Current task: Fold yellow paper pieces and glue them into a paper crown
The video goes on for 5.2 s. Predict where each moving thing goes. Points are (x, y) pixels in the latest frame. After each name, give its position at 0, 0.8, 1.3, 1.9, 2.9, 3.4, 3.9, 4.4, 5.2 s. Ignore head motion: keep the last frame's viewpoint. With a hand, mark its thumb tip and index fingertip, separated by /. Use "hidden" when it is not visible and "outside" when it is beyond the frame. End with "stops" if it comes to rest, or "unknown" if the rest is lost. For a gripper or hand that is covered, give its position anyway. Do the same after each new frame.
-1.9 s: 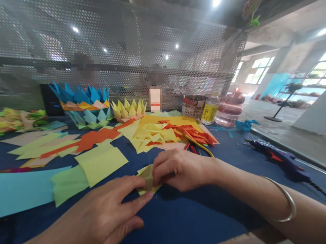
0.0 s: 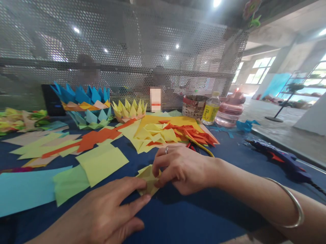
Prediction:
folded yellow paper piece: (149, 180) (151, 181) (147, 185) (144, 148) (136, 144) (136, 138) (134, 139) (136, 141) (135, 141)
left hand: (139, 216)/(153, 200) (139, 209)/(155, 190) (137, 181)/(144, 163) (143, 145)/(140, 150) (132, 143)/(128, 151) (129, 140)/(132, 144) (129, 141)/(132, 142) (131, 147)/(133, 137) (130, 148)/(128, 141)
right hand: (170, 177)/(159, 190) (158, 157)/(167, 164) (156, 176)/(159, 171) (148, 142)/(157, 148) (141, 139)/(147, 143) (145, 138)/(146, 141) (140, 139)/(146, 146) (141, 145)/(149, 149) (138, 148)/(146, 149)

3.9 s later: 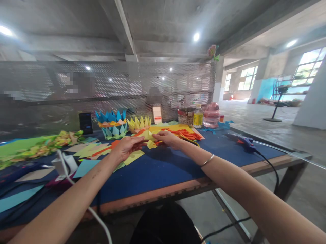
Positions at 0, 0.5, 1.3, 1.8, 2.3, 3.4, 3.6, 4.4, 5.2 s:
right hand: (151, 135)/(154, 139) (152, 139)/(156, 140) (150, 140)/(154, 141) (151, 140)/(155, 141) (151, 138)/(155, 140) (151, 138)/(156, 139) (151, 137)/(156, 139) (151, 139)/(153, 134) (151, 142)/(151, 140)

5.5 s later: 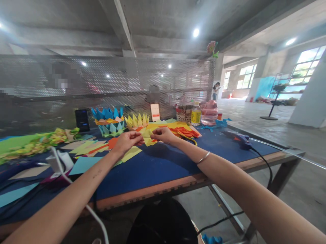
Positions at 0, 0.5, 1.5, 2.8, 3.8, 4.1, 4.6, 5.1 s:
left hand: (146, 136)/(143, 137) (146, 137)/(142, 140) (149, 142)/(144, 146) (145, 137)/(139, 135) stops

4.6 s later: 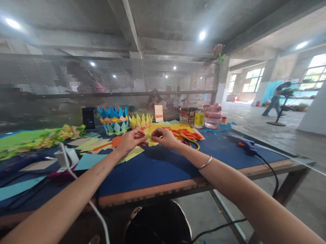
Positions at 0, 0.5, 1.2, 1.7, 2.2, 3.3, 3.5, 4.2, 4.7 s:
left hand: (150, 138)/(145, 136) (150, 138)/(144, 135) (146, 138)/(145, 136) (147, 137)/(146, 135) (149, 136)/(145, 135) (151, 139)/(147, 133) (152, 140)/(148, 135) (150, 142)/(147, 142) (151, 140)/(148, 141)
right hand: (152, 138)/(152, 137) (153, 138)/(152, 137) (151, 136)/(149, 136) (152, 137)/(149, 138) (151, 136)/(148, 133) (147, 140)/(154, 141) (147, 141)/(154, 141) (146, 141)/(153, 142) (150, 140)/(154, 142)

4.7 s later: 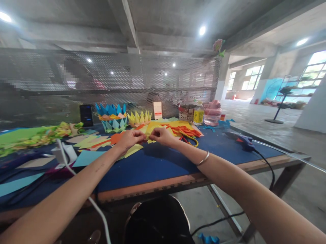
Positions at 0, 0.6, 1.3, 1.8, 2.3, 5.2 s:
flat yellow paper square: (132, 150) (132, 150) (132, 150) (132, 150) (132, 150) (138, 132)
left hand: (150, 137)/(147, 138) (148, 135)/(145, 137) (152, 138)/(146, 141) (151, 137)/(147, 138) (149, 134)/(145, 136) (136, 131)/(135, 134)

